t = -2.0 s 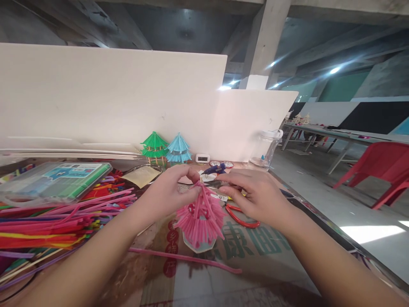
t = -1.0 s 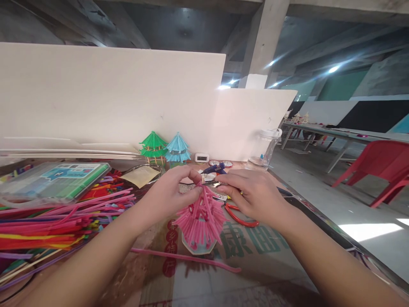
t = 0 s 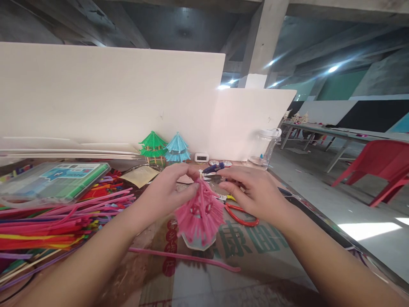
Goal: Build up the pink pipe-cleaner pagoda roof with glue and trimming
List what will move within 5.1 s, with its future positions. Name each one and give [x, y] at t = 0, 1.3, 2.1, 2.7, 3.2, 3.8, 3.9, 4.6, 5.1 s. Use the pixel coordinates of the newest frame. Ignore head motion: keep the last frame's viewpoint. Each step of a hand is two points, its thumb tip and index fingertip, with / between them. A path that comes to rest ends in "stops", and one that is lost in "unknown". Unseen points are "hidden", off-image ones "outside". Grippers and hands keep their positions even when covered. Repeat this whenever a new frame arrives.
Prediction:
pink pipe-cleaner pagoda: [199, 214] [195, 208] [193, 214] [193, 215] [191, 218] [191, 218] [191, 218] [198, 221] [197, 220]
left hand: [195, 183]/[198, 182] [198, 180]/[201, 178] [202, 185]/[201, 184] stops

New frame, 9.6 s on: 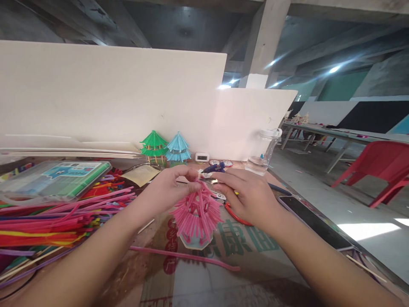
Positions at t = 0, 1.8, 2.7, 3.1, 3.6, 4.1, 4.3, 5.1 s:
pink pipe-cleaner pagoda: [196, 215] [180, 201] stops
long pink pipe cleaner: [185, 256] [185, 256] [230, 211] [261, 171] [233, 239] [232, 243] [227, 249] [217, 253]
small metal snips: [212, 181] [223, 190] stops
left hand: [203, 183]/[200, 184] [174, 157]/[175, 154] [198, 202]/[203, 206] [189, 173]/[186, 182] [186, 186]/[182, 163] [191, 187]/[181, 181] [191, 183]/[185, 177] [186, 169]/[189, 171]
right hand: [217, 183]/[208, 175] [248, 301]/[235, 293] [221, 198]/[217, 204] [266, 166]/[254, 180] [202, 187]/[199, 187] [200, 190]/[211, 203] [196, 194]/[210, 207] [193, 192]/[206, 205]

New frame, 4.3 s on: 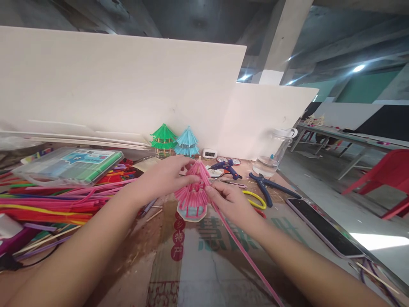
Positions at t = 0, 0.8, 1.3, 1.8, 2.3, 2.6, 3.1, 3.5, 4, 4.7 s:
long pink pipe cleaner: [236, 241] [227, 244] [227, 244] [232, 243] [237, 189] [300, 163] [211, 198] [213, 216] [238, 235] [265, 235]
left hand: [202, 176]/[195, 171] [198, 162]/[199, 164] [197, 161]/[199, 155] [201, 167]/[203, 165] [193, 152]/[189, 155] [201, 162]/[195, 172] [209, 163]/[207, 168] [195, 147]/[192, 157] [201, 158]/[198, 162] [200, 164]/[196, 168]
right hand: [206, 187]/[219, 201] [203, 185]/[216, 199] [204, 188]/[215, 203] [204, 188]/[215, 204] [227, 174]/[213, 166] [262, 158]/[243, 160] [200, 206]/[218, 227] [206, 220]/[220, 236] [209, 183]/[218, 200] [223, 180]/[231, 194]

